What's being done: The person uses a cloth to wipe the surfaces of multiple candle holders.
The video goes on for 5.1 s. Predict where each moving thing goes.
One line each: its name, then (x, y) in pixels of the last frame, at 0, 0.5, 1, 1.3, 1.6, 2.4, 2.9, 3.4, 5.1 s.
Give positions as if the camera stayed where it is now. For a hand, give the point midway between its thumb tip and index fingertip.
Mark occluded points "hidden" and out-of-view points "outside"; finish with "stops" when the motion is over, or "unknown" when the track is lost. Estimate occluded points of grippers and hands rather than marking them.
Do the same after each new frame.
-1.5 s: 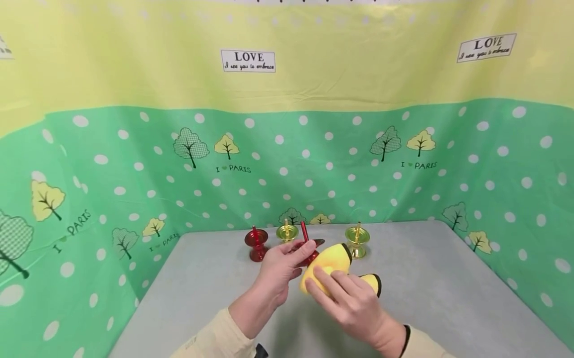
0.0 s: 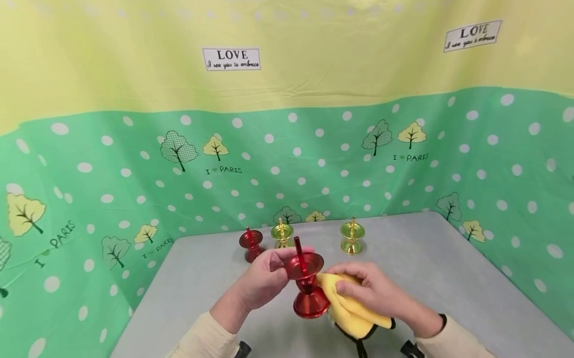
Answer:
red candle holder: (307, 281) (315, 277) (316, 249) (323, 240) (324, 236) stops
gold candle holder: (283, 237) (283, 237) (283, 237) (283, 237) (283, 237) (283, 237) (282, 238) (285, 260) (292, 275)
yellow cloth with black trim: (352, 308) (351, 306) (354, 303) (393, 286) (413, 285) (406, 288) (406, 290) (371, 275) (320, 272)
left hand: (304, 262) (306, 258) (312, 241) (318, 235) (318, 232) (276, 240) (280, 234) (297, 260) (303, 256)
right hand: (325, 289) (326, 289) (336, 289) (375, 268) (397, 260) (391, 264) (390, 266) (353, 256) (316, 261)

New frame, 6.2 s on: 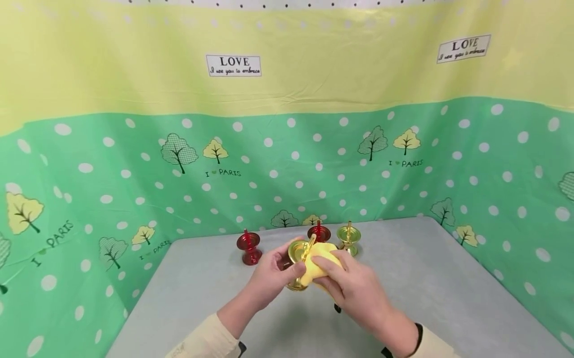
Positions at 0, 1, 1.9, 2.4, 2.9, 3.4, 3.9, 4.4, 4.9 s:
gold candle holder: (299, 263) (297, 289) (306, 267) (312, 283) (310, 276) (316, 275) (311, 266) (309, 263) (305, 256)
yellow cloth with black trim: (321, 265) (326, 279) (329, 266) (335, 267) (333, 269) (336, 266) (338, 287) (339, 286) (322, 270)
left hand: (304, 253) (301, 272) (307, 256) (315, 270) (315, 263) (311, 259) (303, 252) (302, 249) (303, 246)
right hand: (309, 273) (319, 290) (319, 275) (326, 273) (319, 283) (326, 268) (319, 265) (317, 262) (307, 267)

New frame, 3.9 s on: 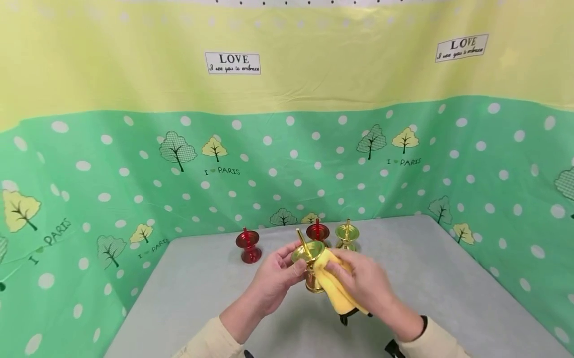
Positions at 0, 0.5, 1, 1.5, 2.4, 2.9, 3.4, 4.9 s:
gold candle holder: (311, 264) (307, 261) (304, 254) (309, 250) (301, 253) (300, 260) (310, 288) (288, 238)
yellow cloth with black trim: (338, 284) (339, 284) (322, 268) (327, 277) (319, 275) (318, 285) (349, 310) (435, 293)
left hand: (303, 250) (302, 247) (303, 244) (298, 241) (301, 244) (301, 252) (306, 274) (281, 243)
right hand: (319, 263) (317, 260) (307, 265) (313, 255) (306, 261) (306, 283) (318, 286) (423, 261)

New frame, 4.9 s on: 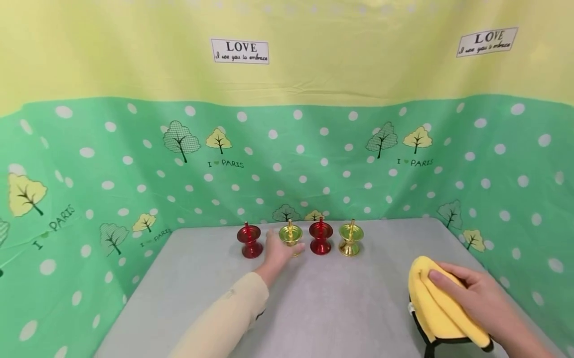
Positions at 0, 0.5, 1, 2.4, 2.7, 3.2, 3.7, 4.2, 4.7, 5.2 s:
red candle holder: (250, 241) (250, 241) (243, 242) (279, 266) (300, 282) (301, 280) (306, 275) (303, 276) (300, 283) (305, 282)
yellow cloth with black trim: (441, 303) (427, 296) (412, 288) hidden (322, 278) (323, 281) (330, 266) (327, 267) (321, 273) (332, 287)
left hand: (283, 240) (238, 240) (242, 236) (287, 259) (307, 267) (309, 266) (307, 263) (303, 261) (299, 263) (303, 268)

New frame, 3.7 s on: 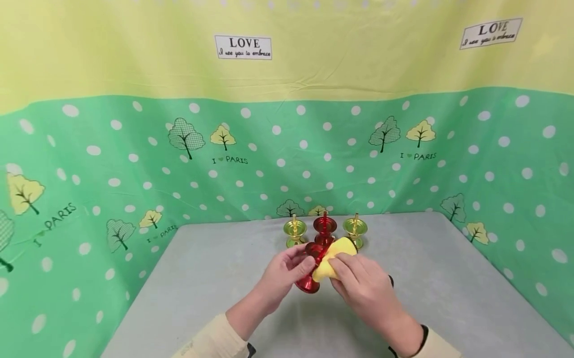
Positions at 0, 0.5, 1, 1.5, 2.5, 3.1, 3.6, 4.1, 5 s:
red candle holder: (311, 266) (307, 267) (305, 273) (311, 272) (317, 234) (318, 239) (318, 235) (318, 235) (316, 239)
yellow cloth with black trim: (335, 259) (331, 259) (326, 265) (337, 279) (329, 254) (341, 264) (337, 255) stops
right hand: (326, 272) (323, 271) (318, 278) (329, 274) (321, 249) (330, 240) (330, 242) unknown

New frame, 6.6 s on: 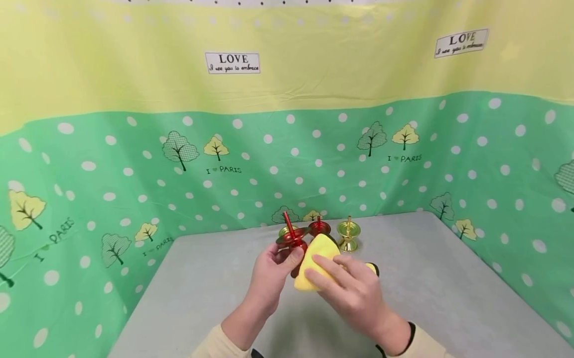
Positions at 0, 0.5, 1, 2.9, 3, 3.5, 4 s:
red candle holder: (295, 249) (303, 255) (299, 251) (302, 259) (295, 258) (253, 244) hidden
yellow cloth with black trim: (319, 264) (336, 283) (335, 286) (335, 296) (343, 295) (402, 279) hidden
left hand: (299, 246) (302, 250) (297, 244) (297, 248) (288, 246) (242, 242) unknown
right hand: (308, 278) (317, 267) (318, 269) (322, 265) (327, 268) (390, 252) unknown

